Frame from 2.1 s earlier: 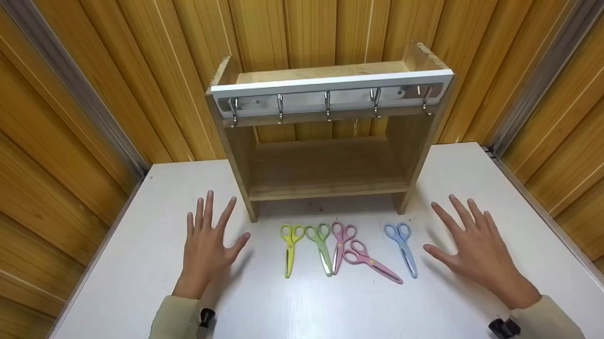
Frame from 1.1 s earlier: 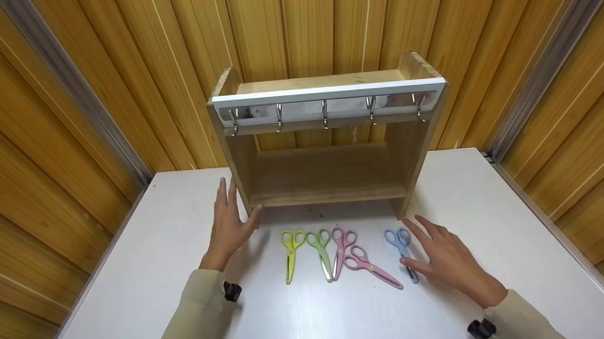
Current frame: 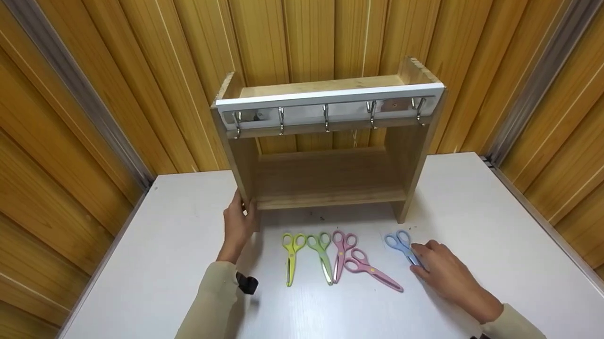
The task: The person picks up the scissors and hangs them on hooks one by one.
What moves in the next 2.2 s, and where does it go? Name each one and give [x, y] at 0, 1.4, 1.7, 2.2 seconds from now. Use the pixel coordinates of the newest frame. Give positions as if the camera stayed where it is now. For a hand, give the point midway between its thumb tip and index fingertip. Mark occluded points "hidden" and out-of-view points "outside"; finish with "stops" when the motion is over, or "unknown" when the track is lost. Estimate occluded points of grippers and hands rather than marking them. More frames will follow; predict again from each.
blue scissors: [407, 250] [407, 239] [417, 207] [429, 156]
right hand: [417, 262] [429, 250] [439, 220] [446, 171]

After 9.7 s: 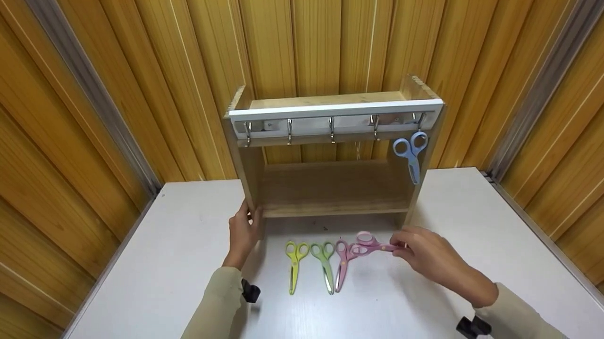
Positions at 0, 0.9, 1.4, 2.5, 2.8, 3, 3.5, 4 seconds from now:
pink scissors: [375, 247] [387, 179] [379, 161] [372, 160] stops
right hand: [397, 255] [401, 192] [391, 182] [380, 183] [379, 185] [379, 186] [378, 189] [375, 223]

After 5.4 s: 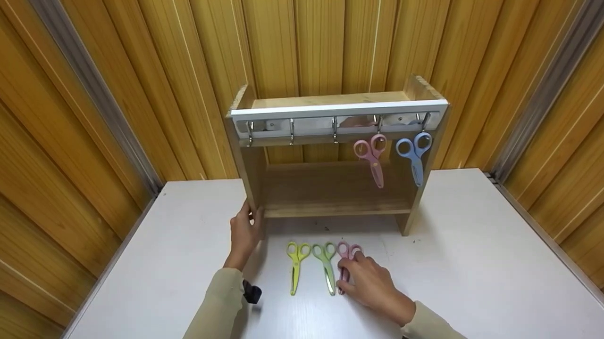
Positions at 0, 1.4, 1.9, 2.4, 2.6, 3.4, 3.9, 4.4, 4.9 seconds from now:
pink scissors: [345, 263] [367, 267] [369, 267] [369, 269] [367, 267] [358, 204] [342, 169] [335, 161] [335, 163]
right hand: [345, 281] [392, 285] [392, 283] [394, 283] [396, 277] [385, 216] [365, 189] [354, 185] [352, 188]

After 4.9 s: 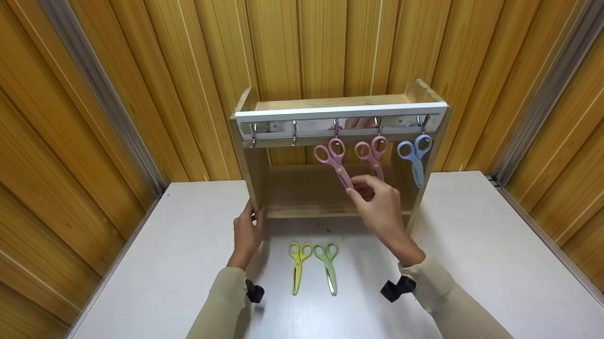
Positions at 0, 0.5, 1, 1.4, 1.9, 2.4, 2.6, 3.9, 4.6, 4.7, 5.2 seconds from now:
right hand: [353, 189] [349, 190] [345, 189] [345, 190] [346, 192] [341, 230] [336, 244] [345, 272] [351, 274] stops

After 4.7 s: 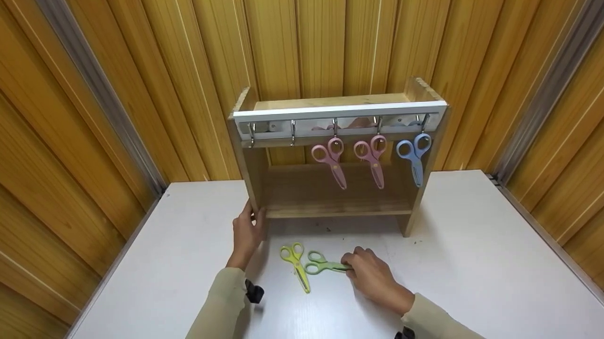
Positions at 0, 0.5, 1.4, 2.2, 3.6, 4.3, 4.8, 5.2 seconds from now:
green scissors: [327, 266] [328, 265] [315, 229] [291, 168] stops
right hand: [351, 274] [352, 272] [343, 235] [312, 191] [308, 187] [305, 187] [305, 187] [310, 195]

